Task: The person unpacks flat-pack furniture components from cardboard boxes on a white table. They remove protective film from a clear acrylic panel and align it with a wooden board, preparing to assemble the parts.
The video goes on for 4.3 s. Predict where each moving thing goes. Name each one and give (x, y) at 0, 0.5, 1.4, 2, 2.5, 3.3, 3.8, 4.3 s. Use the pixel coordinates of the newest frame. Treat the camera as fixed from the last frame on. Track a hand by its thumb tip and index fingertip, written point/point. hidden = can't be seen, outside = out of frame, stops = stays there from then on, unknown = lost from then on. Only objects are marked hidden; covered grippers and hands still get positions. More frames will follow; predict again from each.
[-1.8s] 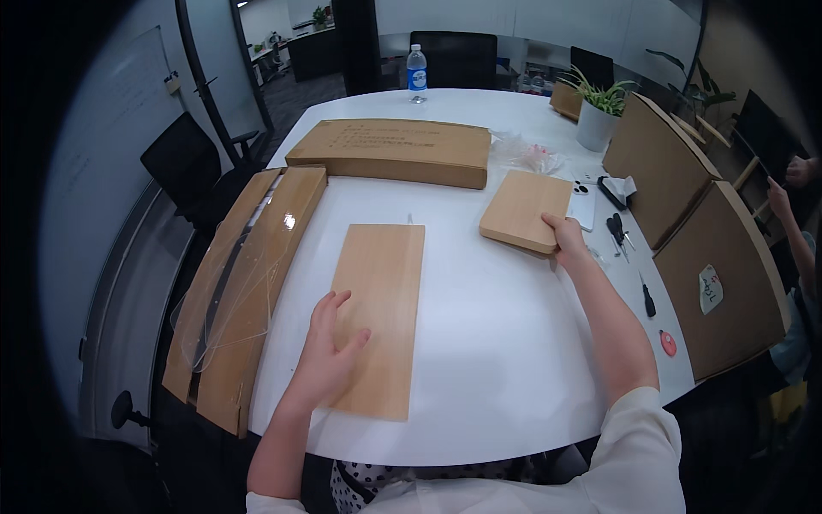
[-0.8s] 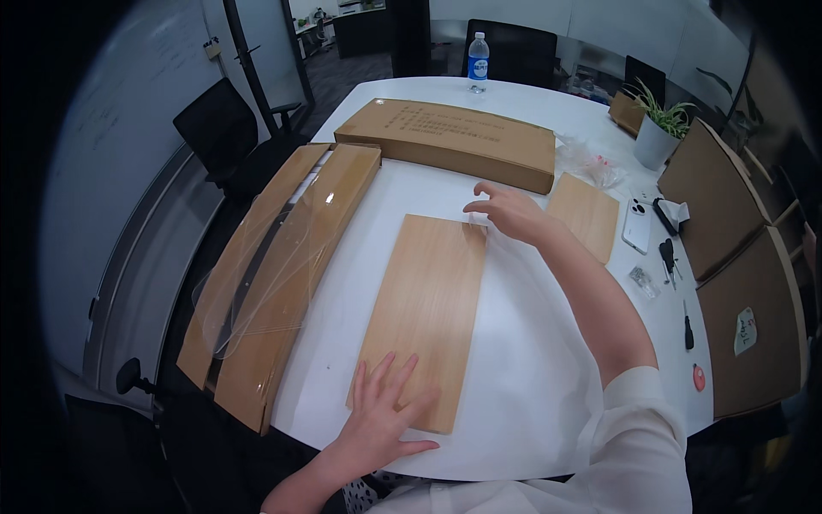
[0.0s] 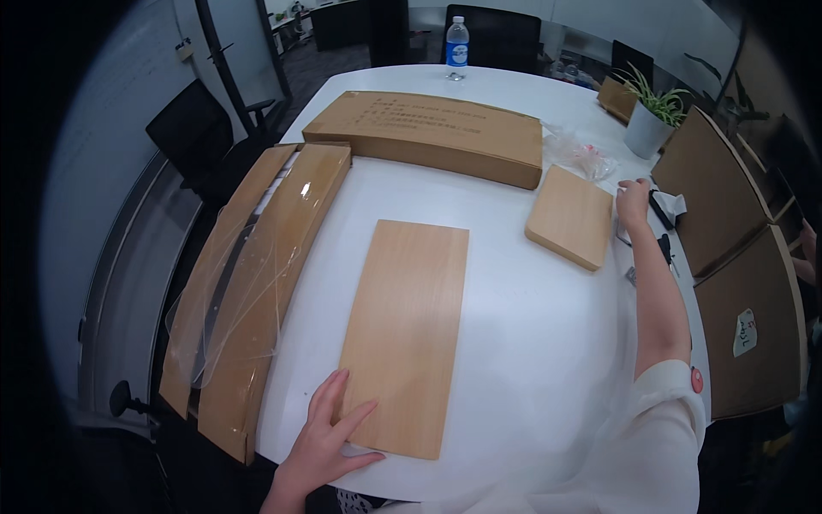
long rectangular wooden board: (407, 333) (390, 354) (538, 347) (530, 299) (550, 294) (555, 294) (543, 275) (542, 267)
clear acrylic panel: (231, 296) (231, 296) (231, 296) (222, 299) (246, 277) (243, 279) (242, 287) (223, 317)
left hand: (380, 463)/(371, 409) (296, 401)/(323, 374) (366, 498)/(277, 394) (230, 296)/(201, 283) (219, 235)/(210, 242) (210, 224)/(210, 231) (210, 237)/(205, 246) (207, 316)/(179, 268)
right hand: (616, 184)/(617, 176) (476, 411)/(467, 380) (685, 344)/(695, 307) (687, 255)/(678, 206) (599, 341)/(637, 269) (606, 340)/(641, 276) (608, 320)/(638, 258) (614, 310)/(643, 252)

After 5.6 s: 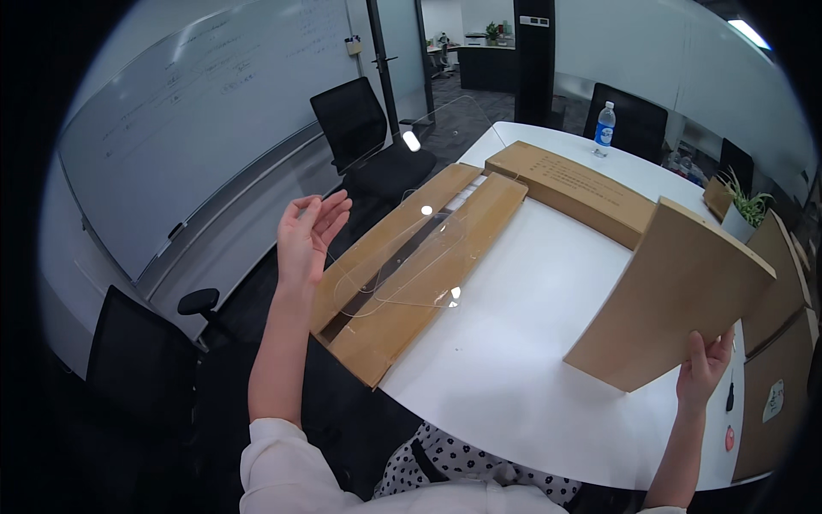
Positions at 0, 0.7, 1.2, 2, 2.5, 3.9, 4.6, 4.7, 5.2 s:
long rectangular wooden board: (665, 298) (678, 352) (646, 387) (678, 360) (689, 391) (679, 393) (659, 421) (659, 419) (653, 399)
clear acrylic panel: (405, 167) (660, 128) (781, 268) (738, 281) (719, 316) (751, 200) (700, 306) (700, 309) (697, 299)
left hand: (314, 199)/(320, 200) (504, 161)/(501, 148) (788, 334)/(801, 336) (757, 372)/(769, 372) (790, 318)/(688, 284) (656, 368)/(664, 313) (614, 440)/(598, 348) (613, 439)/(590, 348) (607, 425)/(618, 348)
right hand: (695, 336)/(718, 302) (698, 389)/(722, 364) (674, 396)/(700, 357) (737, 370)/(772, 313) (727, 384)/(757, 344) (735, 391)/(763, 302) (690, 450)/(719, 396) (686, 453)/(712, 415) (682, 444)/(705, 417)

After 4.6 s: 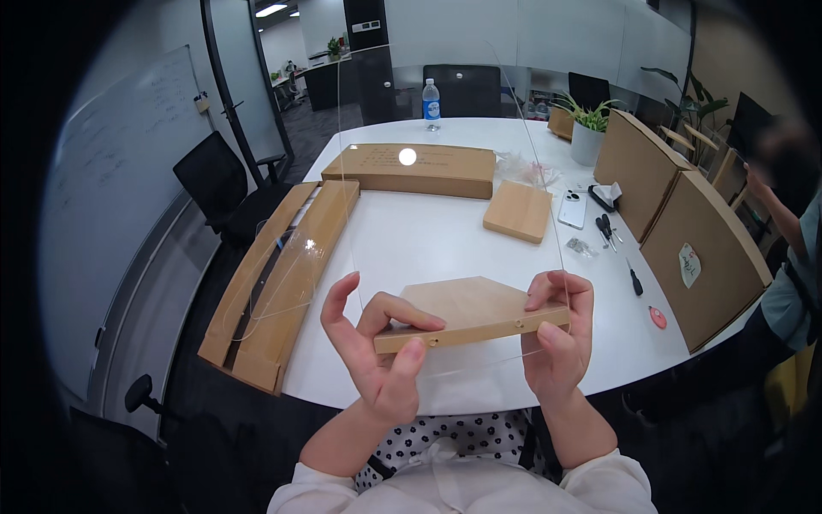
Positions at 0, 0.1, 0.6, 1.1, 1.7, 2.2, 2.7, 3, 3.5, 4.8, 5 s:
long rectangular wooden board: (462, 312) (461, 311) (457, 297) (458, 295) (458, 295) (457, 292) (452, 289) (451, 287) (454, 290) stops
clear acrylic panel: (443, 199) (445, 202) (453, 197) (451, 183) (449, 183) (449, 178) (441, 179) (439, 178) (439, 189) (449, 265) (444, 267)
left hand: (414, 341)/(351, 268) (411, 340)/(346, 270) (410, 332)/(397, 267) (408, 328)/(372, 258) (410, 328)/(389, 271) (414, 322)/(389, 285) (408, 333)/(408, 297) (414, 348)/(389, 282) (403, 347)/(411, 312) (440, 365)/(444, 345) (435, 366)/(440, 344)
right hand: (540, 332)/(549, 272) (538, 337)/(551, 292) (532, 331)/(547, 297) (531, 322)/(551, 278) (528, 324)/(551, 278) (533, 313)/(554, 271) (519, 322)/(544, 279) (513, 323)/(540, 278) (518, 331)/(544, 287) (507, 356)/(503, 338) (501, 358)/(497, 340)

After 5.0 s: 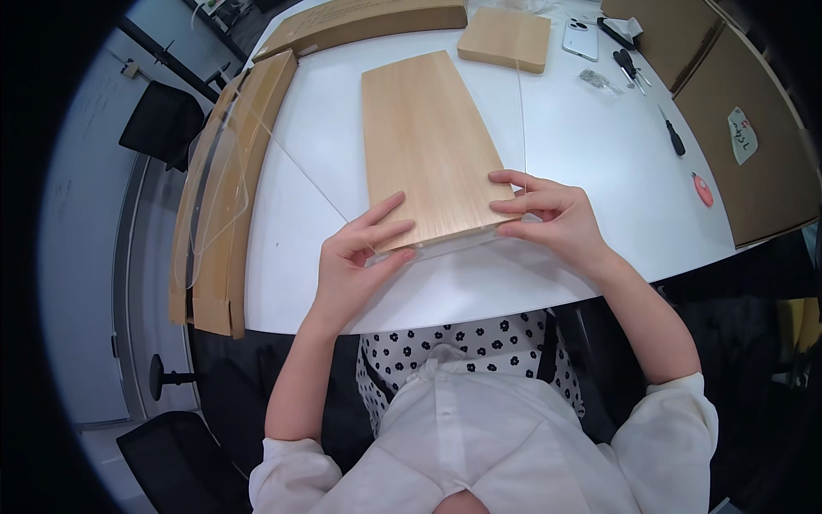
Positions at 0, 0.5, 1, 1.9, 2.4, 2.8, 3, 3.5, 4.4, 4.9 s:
long rectangular wooden board: (428, 145) (401, 108) (327, 27) outside outside outside outside outside outside outside
clear acrylic panel: (398, 109) (360, 21) outside outside outside outside outside outside outside outside
left hand: (410, 257)/(411, 223) (345, 195)/(339, 172) (231, 50)/(247, 56) outside/(231, 4) (193, 1)/outside outside outside (181, 17)/(188, 24) (187, 13)/(177, 29) (189, 9)/(176, 26)
right hand: (505, 236)/(497, 208) (507, 161)/(497, 124) outside outside outside outside outside outside outside outside

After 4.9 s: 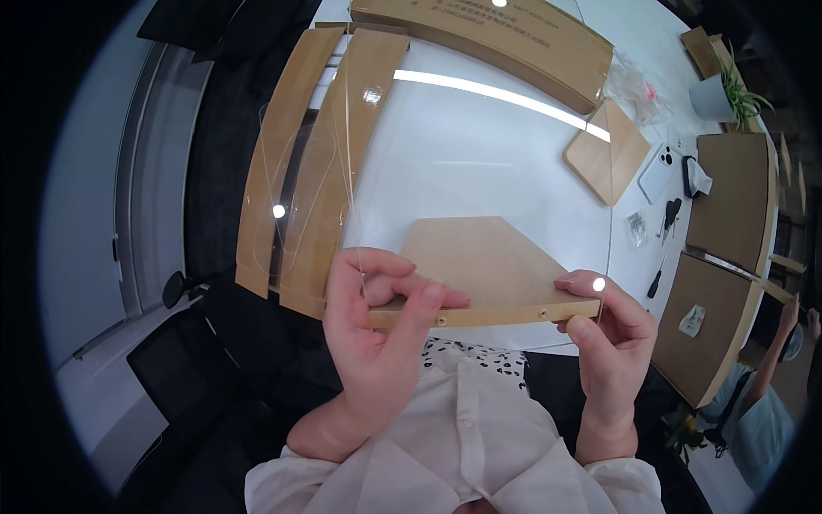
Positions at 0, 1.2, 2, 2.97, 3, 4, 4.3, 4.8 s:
long rectangular wooden board: (475, 267) (479, 269) (485, 267) (495, 268) (495, 269) (483, 268) stops
clear acrylic panel: (478, 148) (481, 134) (480, 134) (486, 132) (486, 132) (491, 141) (484, 126) (483, 135)
left hand: (435, 283)/(404, 269) (432, 282)/(403, 261) (429, 275)/(403, 253) (418, 271)/(392, 249) (420, 271)/(392, 250) (433, 270)/(407, 256) (413, 261)/(400, 252) (419, 264)/(404, 253)
right hand: (563, 326)/(571, 281) (563, 307)/(566, 264) (571, 303)/(566, 237) (563, 300)/(566, 234) (564, 301)/(568, 236) (578, 299)/(572, 241) (564, 296)/(564, 239) (583, 295)/(558, 251)

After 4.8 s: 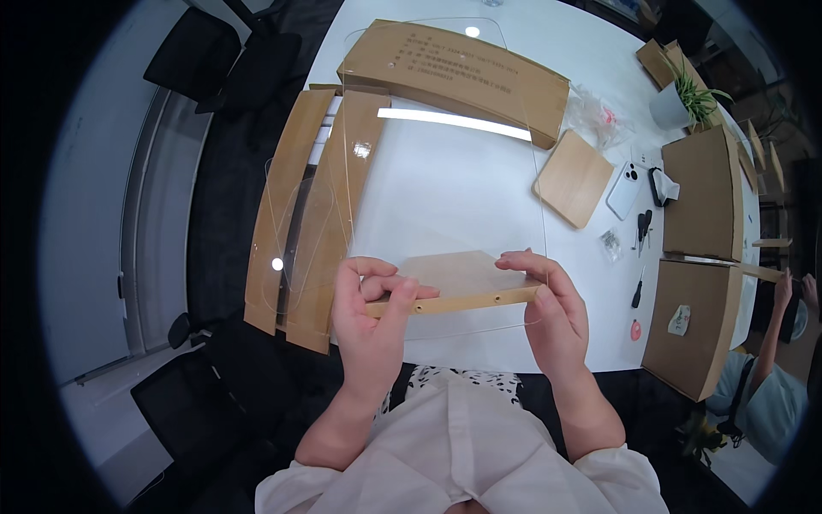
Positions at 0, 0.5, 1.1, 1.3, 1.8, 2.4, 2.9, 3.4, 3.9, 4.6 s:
long rectangular wooden board: (455, 279) (451, 284) (438, 289) (448, 284) (460, 282) (459, 284) (462, 281) (457, 282) stops
left hand: (404, 278)/(392, 271) (409, 282)/(396, 271) (365, 305)/(385, 258) (422, 298)/(407, 277) (413, 300)/(396, 288) (413, 299)/(395, 287) (410, 297)/(396, 288) (415, 296)/(398, 286) (422, 297)/(397, 288) (365, 285)/(403, 287)
right hand: (535, 290)/(512, 259) (515, 275)/(509, 278) (514, 273)/(511, 278) (511, 275)/(509, 277) (648, 267)/(621, 234) (543, 310)/(534, 263) (545, 307)/(541, 257) (546, 308)/(537, 261) (551, 305)/(539, 262) (530, 305)/(532, 266)

